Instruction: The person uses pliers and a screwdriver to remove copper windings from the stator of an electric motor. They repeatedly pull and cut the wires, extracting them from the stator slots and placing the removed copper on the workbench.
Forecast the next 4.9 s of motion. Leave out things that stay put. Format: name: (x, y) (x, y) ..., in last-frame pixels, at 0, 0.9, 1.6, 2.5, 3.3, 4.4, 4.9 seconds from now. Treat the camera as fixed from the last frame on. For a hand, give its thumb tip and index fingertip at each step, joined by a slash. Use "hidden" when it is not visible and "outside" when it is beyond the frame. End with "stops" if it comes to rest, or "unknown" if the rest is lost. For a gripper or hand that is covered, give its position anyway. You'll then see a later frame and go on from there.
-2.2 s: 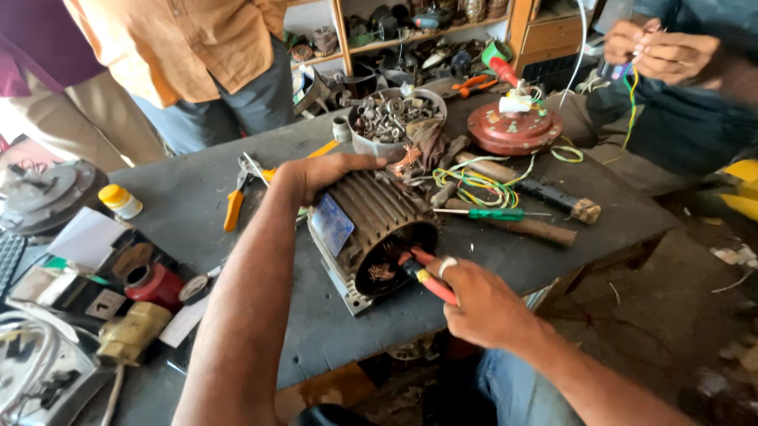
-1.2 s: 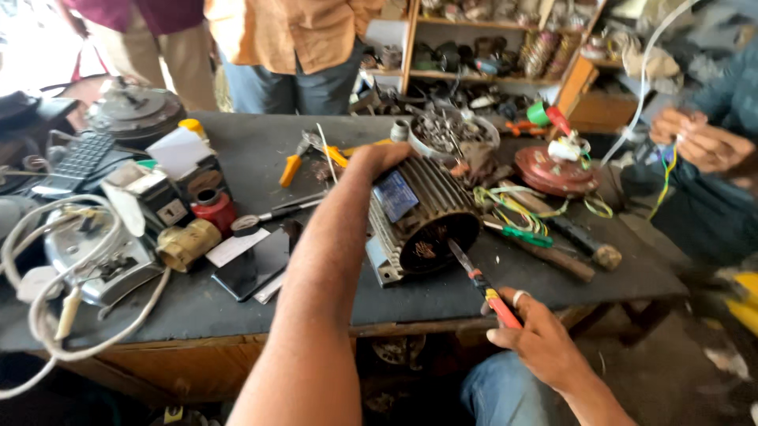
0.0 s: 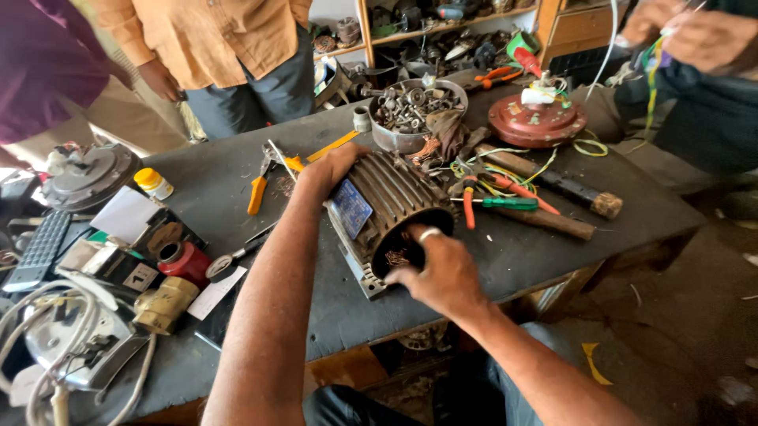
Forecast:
ribbed electric motor stator housing: (388, 213) (389, 216) (364, 220) (419, 203) (414, 212) (411, 205) (406, 205)
red-handled pliers with yellow band: (488, 189) (488, 189) (488, 189) (488, 189) (488, 189) (543, 158) (610, 100)
left hand: (364, 158)/(372, 160) (363, 158)/(372, 159) (301, 204)/(322, 218) (384, 147)/(384, 149) (395, 259)/(392, 236) (406, 253)/(417, 236) (399, 244)/(406, 224)
right hand: (394, 269)/(413, 233) (409, 241)/(421, 229) (341, 240)/(407, 196) (393, 259)/(460, 194) (512, 183)/(507, 150) (535, 164)/(516, 165) (571, 134)/(565, 112)

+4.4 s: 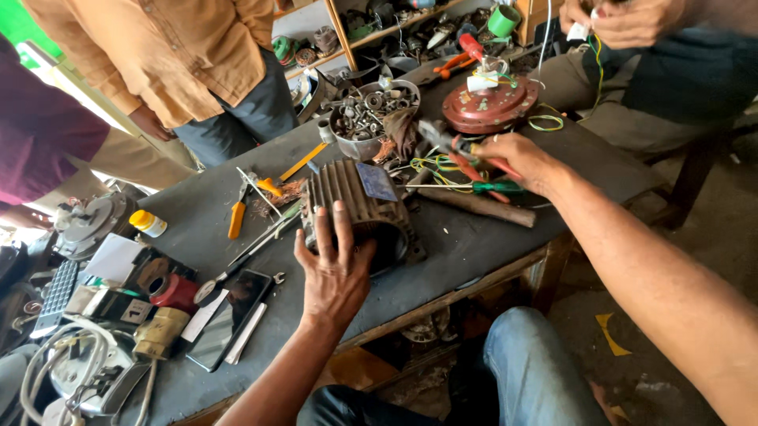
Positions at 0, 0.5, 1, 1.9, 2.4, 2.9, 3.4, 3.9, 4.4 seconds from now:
red-handled pliers with yellow band: (462, 150) (488, 91) (506, 269) (407, 287) (393, 287) (388, 284) (366, 273) (422, 300) (409, 293)
left hand: (359, 258)/(368, 241) (353, 251)/(357, 231) (360, 256)/(354, 240) (350, 250)/(352, 234) (356, 259)/(354, 245) (351, 258)/(353, 251) (353, 254)/(351, 247) (346, 254)/(349, 240) (344, 253)/(354, 233)
right hand: (475, 152)/(461, 156) (491, 121)/(485, 100) (513, 314)/(516, 288) (436, 306)/(425, 303) (406, 326)/(407, 311) (415, 303)/(406, 296) (380, 300)/(383, 271) (441, 347)/(422, 318) (432, 318)/(416, 306)

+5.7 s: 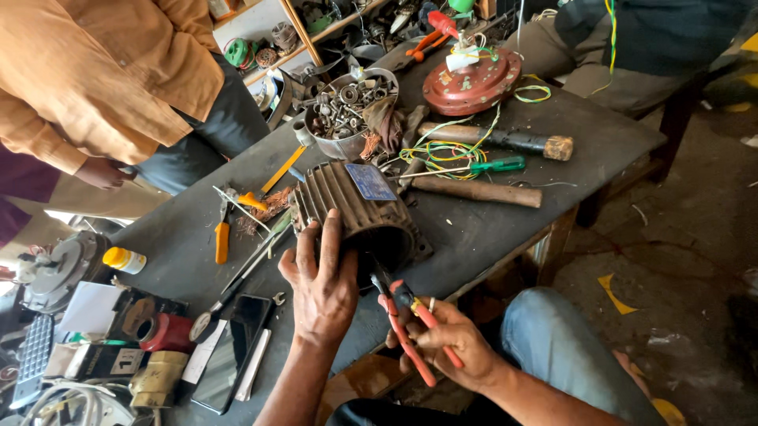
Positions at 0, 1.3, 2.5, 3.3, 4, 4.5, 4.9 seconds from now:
red-handled pliers with yellow band: (409, 314) (404, 310) (389, 294) (398, 292) (459, 328) (419, 291) (401, 305)
right hand: (421, 338)/(388, 306) (411, 338)/(405, 303) (402, 316)/(403, 303) (415, 301)/(410, 292) (486, 366)/(441, 326) (443, 300)/(412, 291) (403, 336)/(398, 308)

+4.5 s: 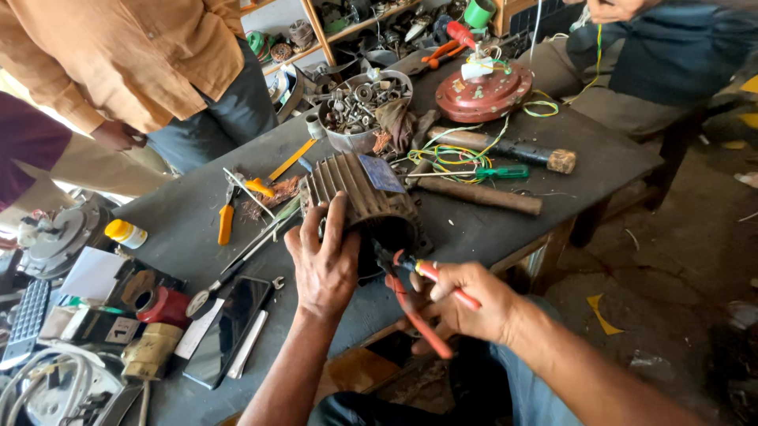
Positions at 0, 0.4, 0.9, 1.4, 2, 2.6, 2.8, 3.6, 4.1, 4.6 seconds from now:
ribbed electric motor stator housing: (361, 207) (362, 208) (362, 208) (364, 206) (355, 205) (361, 226) (362, 230) (363, 228) (353, 222) (353, 222)
red-handled pliers with yellow band: (417, 284) (396, 300) (382, 278) (385, 283) (403, 286) (494, 206) (472, 169) (461, 163) stops
left hand: (353, 243)/(355, 229) (355, 249)/(354, 234) (354, 250)/(352, 238) (357, 249)/(353, 236) (349, 248)/(349, 233) (285, 152)/(292, 172) (322, 174)/(323, 196) (337, 167)/(336, 167) (293, 139)/(291, 130) (334, 143)/(337, 126)
right hand: (439, 293)/(410, 284) (397, 328)/(394, 301) (393, 304)/(399, 296) (378, 273)/(383, 269) (448, 330)/(407, 296) (519, 243)/(515, 213) (457, 217)/(458, 181) (447, 216)/(448, 204) stops

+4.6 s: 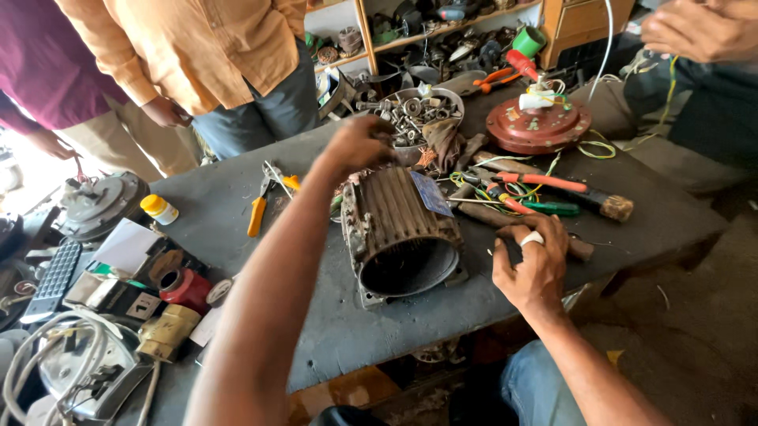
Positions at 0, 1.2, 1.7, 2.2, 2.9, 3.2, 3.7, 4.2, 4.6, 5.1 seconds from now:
ribbed electric motor stator housing: (400, 233) (406, 228) (403, 230) (402, 229) (410, 226) (408, 226) (411, 226) (407, 219) (400, 222) (411, 237)
bundle of copper windings: hidden hidden hidden hidden hidden hidden hidden hidden (410, 284) (429, 297)
left hand: (386, 149)/(391, 132) (405, 161)/(396, 169) (411, 158)/(408, 169) (407, 164)/(409, 169) (399, 174)/(389, 178) (401, 174)/(389, 177) (404, 175)/(390, 173) (404, 167)/(390, 159) (398, 150)/(377, 143) (378, 264)/(363, 256)
right hand: (499, 243)/(503, 233) (498, 239)/(505, 232) (498, 241)/(504, 235) (496, 247)/(503, 241) (391, 267)/(409, 256) (391, 269)/(406, 251) (398, 265)/(408, 253) (387, 265)/(407, 252) (414, 312)/(430, 281) (443, 335)/(452, 328)

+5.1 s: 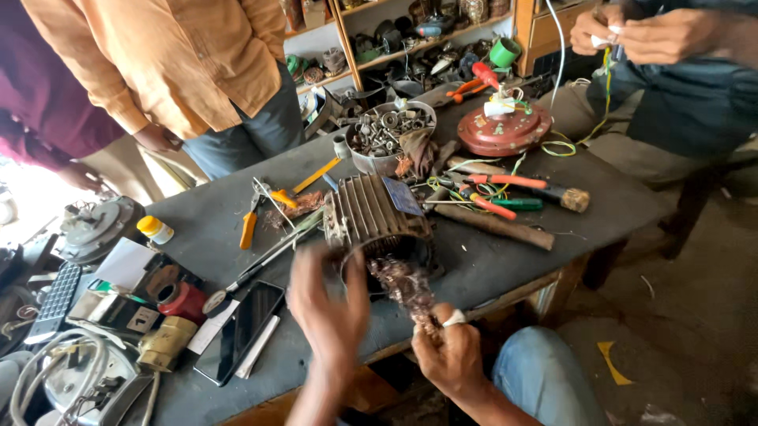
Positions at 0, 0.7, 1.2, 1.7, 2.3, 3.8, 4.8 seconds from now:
bundle of copper windings: (406, 290) (391, 335) (356, 338) (364, 315) (367, 281) (327, 272) (291, 267)
left hand: (353, 256)/(339, 251) (417, 332)/(375, 303) (377, 354)/(344, 319) (374, 336)/(348, 276) (385, 256)/(374, 279) (319, 183)/(317, 189) (335, 297)/(318, 281)
right hand: (420, 323)/(428, 317) (436, 367)/(427, 325) (395, 358)/(380, 309) (388, 365)/(372, 289) (380, 324)/(397, 276) (476, 347)/(477, 332) (500, 183)/(510, 178)

